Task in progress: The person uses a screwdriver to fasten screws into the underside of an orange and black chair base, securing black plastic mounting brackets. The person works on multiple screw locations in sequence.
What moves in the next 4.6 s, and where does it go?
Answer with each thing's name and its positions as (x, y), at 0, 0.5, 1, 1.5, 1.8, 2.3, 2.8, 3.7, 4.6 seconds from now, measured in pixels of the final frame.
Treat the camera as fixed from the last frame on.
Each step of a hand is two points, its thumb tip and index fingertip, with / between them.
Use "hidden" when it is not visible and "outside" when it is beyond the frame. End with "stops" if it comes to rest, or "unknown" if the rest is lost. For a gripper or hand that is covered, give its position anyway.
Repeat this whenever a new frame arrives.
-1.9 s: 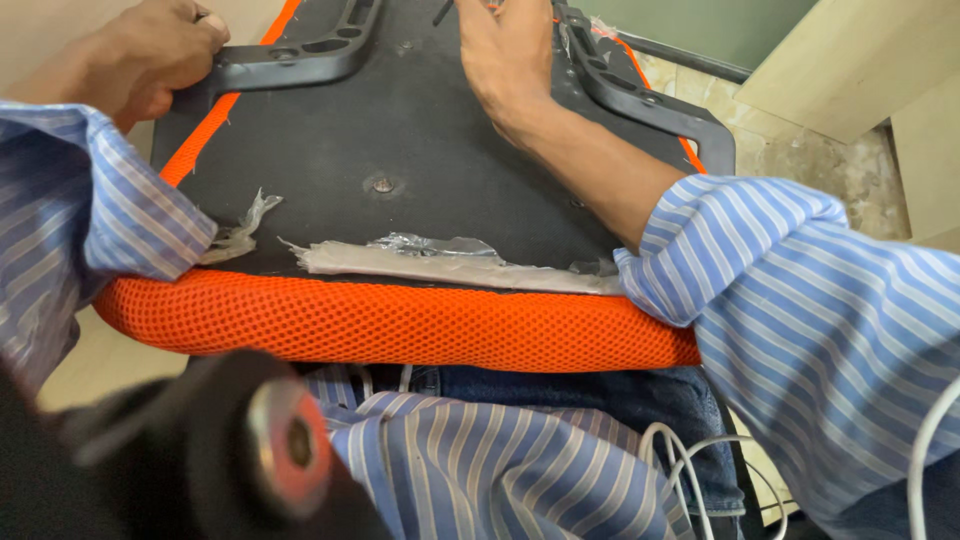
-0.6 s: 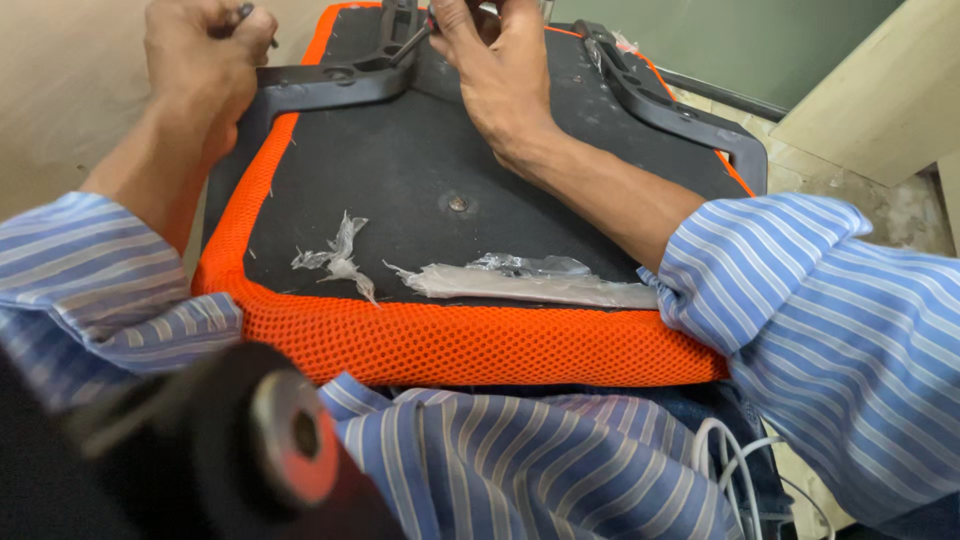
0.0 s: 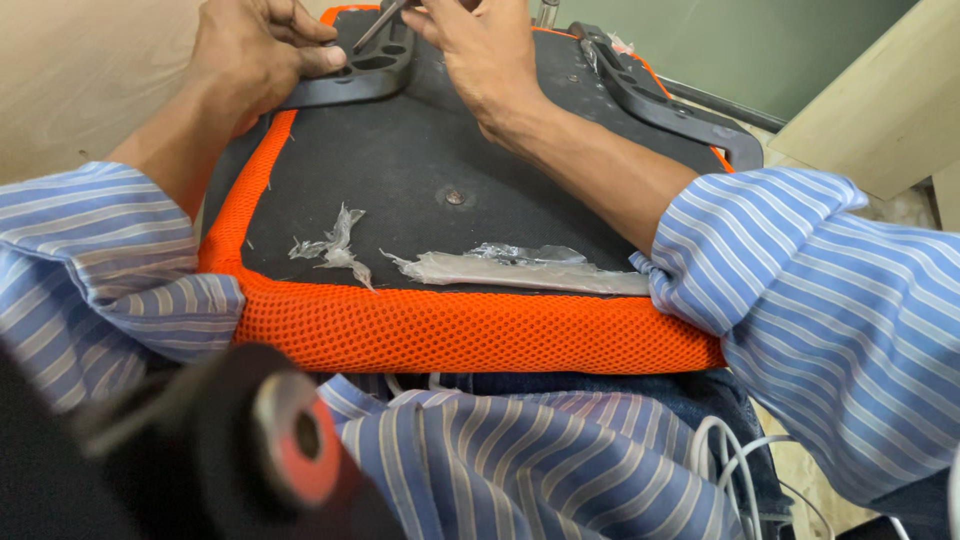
red and black screwdriver: (393, 10) outside outside outside outside outside outside outside outside
black plastic armrest bracket: (315, 93) (324, 89) (327, 86) (333, 78) (338, 78) (343, 86) (356, 91) (351, 94) (359, 91)
small dark screw: (312, 41) (352, 35) (356, 46) (356, 34) (358, 34) (359, 45) (366, 48) stops
left hand: (339, 61)/(327, 37) (345, 71)/(347, 43) (347, 65)/(351, 38) (357, 47)/(347, 38) (358, 49)/(354, 31) (362, 57)/(357, 43) (364, 63)/(361, 46) (372, 67)/(361, 49) (373, 64)/(363, 47)

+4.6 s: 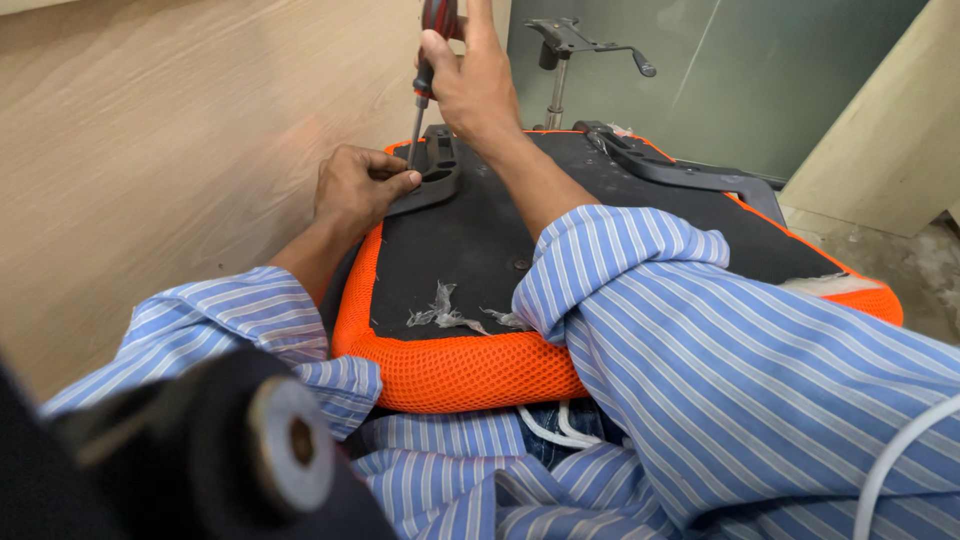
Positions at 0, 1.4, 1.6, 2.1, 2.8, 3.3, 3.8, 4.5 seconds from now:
red and black screwdriver: (429, 57) (405, 49) (422, 38) (422, 41) (433, 48) (405, 49) (416, 48) (478, 73)
black plastic armrest bracket: (405, 202) (405, 201) (405, 200) (405, 197) (407, 196) (406, 196) (401, 200) (367, 196)
left hand: (415, 180)/(407, 168) (418, 183)/(407, 173) (417, 179)/(401, 166) (419, 175)/(409, 166) (418, 169)/(410, 165) (419, 173)/(406, 164) (411, 177)/(402, 165) (401, 169)/(404, 197)
right hand: (427, 36)/(448, 3) (376, 67)/outside (395, 52)/outside (402, 66)/outside (405, 71)/(424, 37) (389, 67)/(391, 36) (391, 75)/(399, 48) (445, 68)/(460, 64)

